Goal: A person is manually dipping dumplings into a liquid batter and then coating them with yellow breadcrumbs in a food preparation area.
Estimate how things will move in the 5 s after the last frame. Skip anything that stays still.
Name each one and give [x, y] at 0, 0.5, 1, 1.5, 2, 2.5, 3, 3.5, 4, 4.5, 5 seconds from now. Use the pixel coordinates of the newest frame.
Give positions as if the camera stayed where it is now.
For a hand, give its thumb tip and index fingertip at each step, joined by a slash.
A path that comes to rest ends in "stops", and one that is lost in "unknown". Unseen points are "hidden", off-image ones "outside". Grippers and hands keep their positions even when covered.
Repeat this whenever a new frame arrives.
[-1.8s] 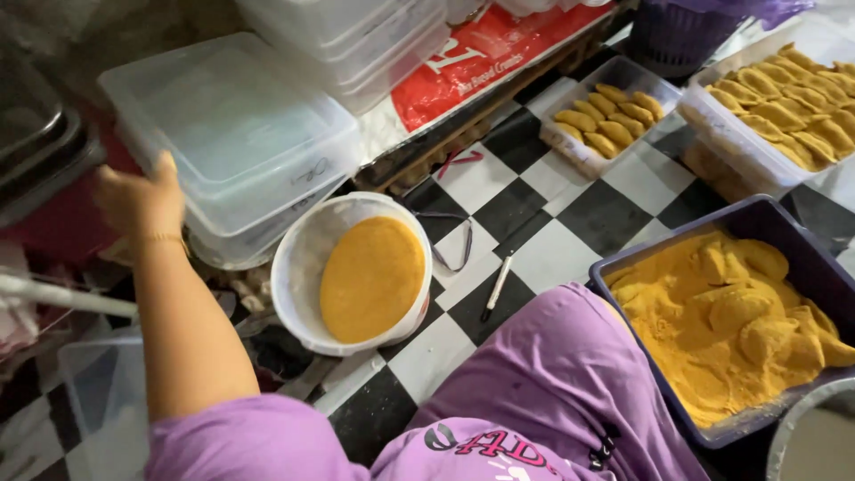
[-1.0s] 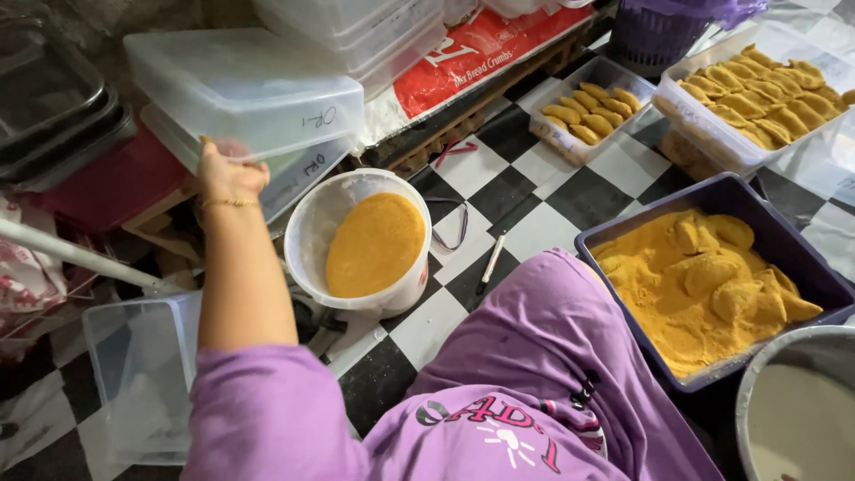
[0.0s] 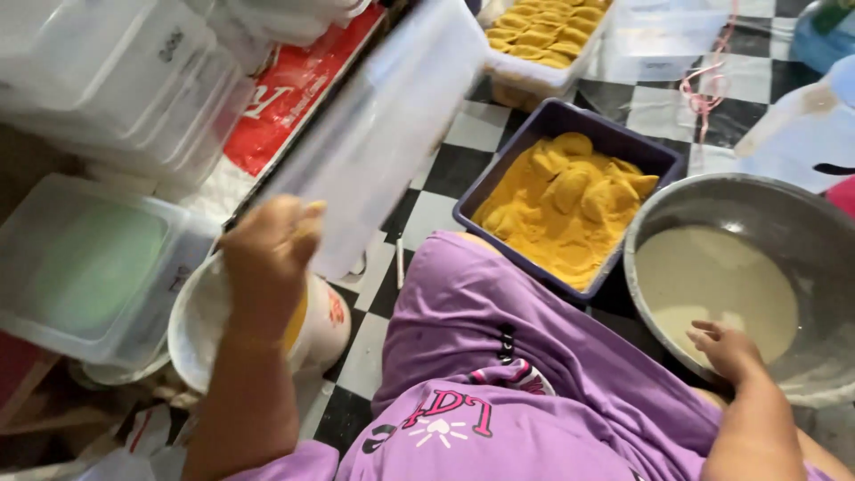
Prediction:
clear rectangular plastic container: [374, 134] [390, 186] [392, 176] [379, 171] stops
breaded dumpling: hidden hidden hidden hidden [556, 159] [555, 133] [428, 128] [441, 131] [446, 120] stops
breaded dumpling: hidden hidden hidden hidden hidden hidden [561, 168] [561, 168] [559, 172] [502, 152] [441, 131]
left hand: [323, 214]/[297, 236] [409, 222]/[393, 232] [423, 232]/[408, 235] [533, 160]/[526, 159] [557, 174]/[552, 162] [553, 146]/[558, 134] [424, 130]/[414, 127] [436, 126]/[409, 117] [563, 154]/[547, 152] [542, 149]/[567, 124] [436, 136]/[436, 122]
right hand: [693, 336]/[696, 328] [697, 338]/[700, 330] [702, 344]/[701, 334] [703, 333]/[701, 323] [688, 323]/[687, 320] [690, 328]/[693, 325] [692, 354]/[696, 349] [692, 345]/[696, 344] [683, 334]/[689, 331] [681, 329]/[685, 324] [692, 346]/[697, 343]

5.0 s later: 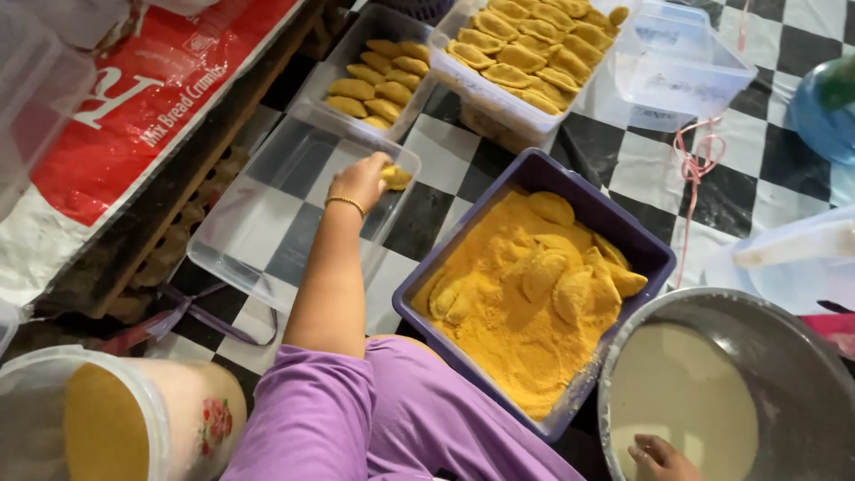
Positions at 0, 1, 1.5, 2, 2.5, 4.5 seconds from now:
breaded dumpling: [389, 174] [396, 175] [385, 193] stops
breaded dumpling: [550, 207] [550, 207] [543, 211] [536, 222] [366, 172] [371, 204]
left hand: [381, 184]/[384, 165] [395, 169]/[385, 149] [545, 224]/[535, 208] [542, 240]/[543, 221] [368, 177]/[351, 163] [493, 228]/[487, 201]

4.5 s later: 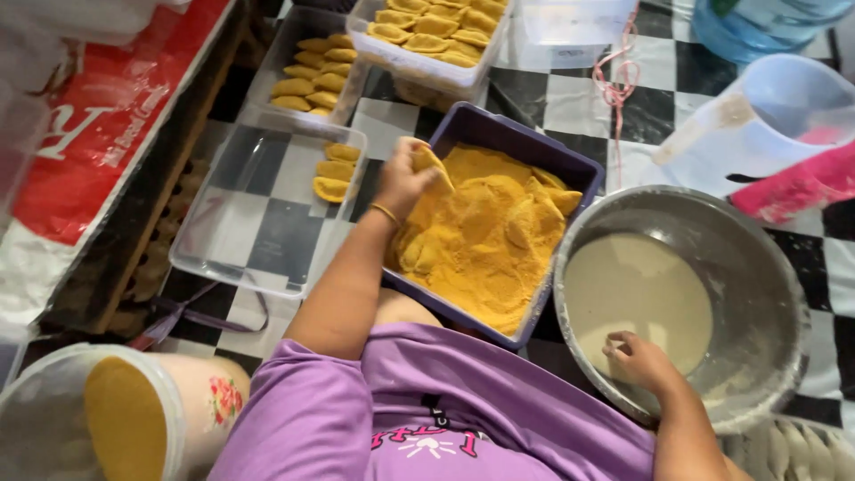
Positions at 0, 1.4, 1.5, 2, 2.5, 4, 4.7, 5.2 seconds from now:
breaded dumpling: [430, 167] [318, 203] stops
breaded dumpling: hidden hidden hidden [437, 208] [306, 219] stops
breaded dumpling: hidden hidden hidden [429, 252] [429, 252] hidden [307, 242] [307, 235]
left hand: [434, 174]/[423, 150] [427, 247]/[412, 228] [423, 243]/[418, 227] [434, 226]/[441, 204] [297, 210]/[275, 205] [449, 239]/[453, 238] [297, 256]/[302, 239] [303, 225]/[296, 225]

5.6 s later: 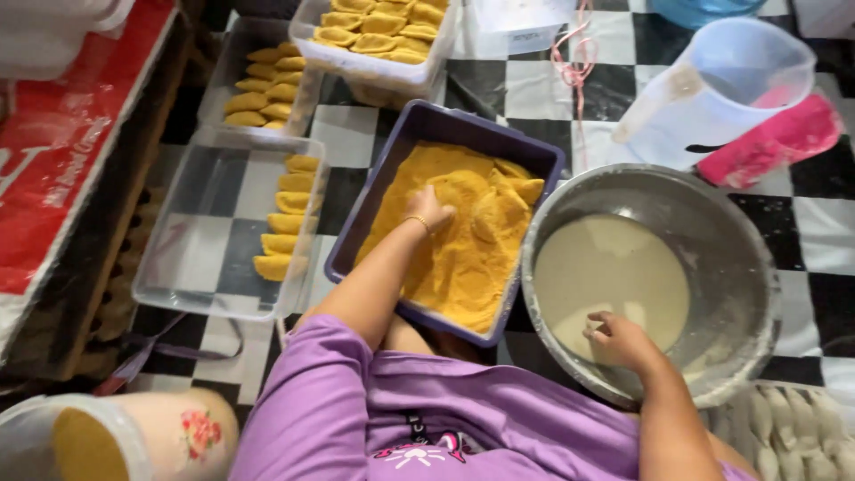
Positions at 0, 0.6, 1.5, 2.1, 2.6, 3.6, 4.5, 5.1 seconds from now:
breaded dumpling: [442, 198] [445, 210] [272, 288] [273, 281] stops
breaded dumpling: hidden hidden hidden hidden hidden hidden [431, 184] [261, 292]
left hand: [450, 214]/[436, 200] [445, 227]/[439, 210] [263, 283]/[263, 283] [272, 286]/[245, 264] [269, 262]/[274, 243] [441, 198]/[433, 193] [437, 195]/[433, 181] [270, 285]/[254, 279]
right hand: [595, 335]/[591, 317] [590, 335]/[587, 318] [583, 331]/[589, 320] stops

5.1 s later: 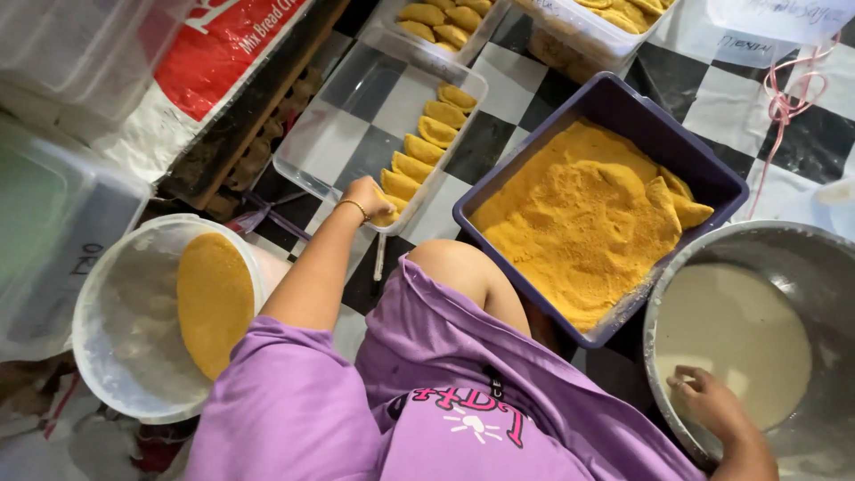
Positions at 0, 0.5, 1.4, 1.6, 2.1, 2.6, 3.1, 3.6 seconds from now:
breaded dumpling: hidden hidden hidden hidden hidden [559, 232] [597, 224] [591, 215]
left hand: [387, 212]/[374, 200] [363, 202]/[358, 196] [572, 175]/[577, 165] [681, 198]/[683, 196] [681, 218]/[627, 212] [562, 246]/[550, 216] [600, 218]/[601, 209] [581, 204]/[584, 206]
right hand: [675, 383]/[680, 374] [675, 384]/[680, 376] [680, 389]/[683, 374] [684, 397]/[683, 379] [678, 395]/[674, 374] [682, 390]/[696, 375] [694, 377]/[706, 367] [676, 376]/[687, 364]

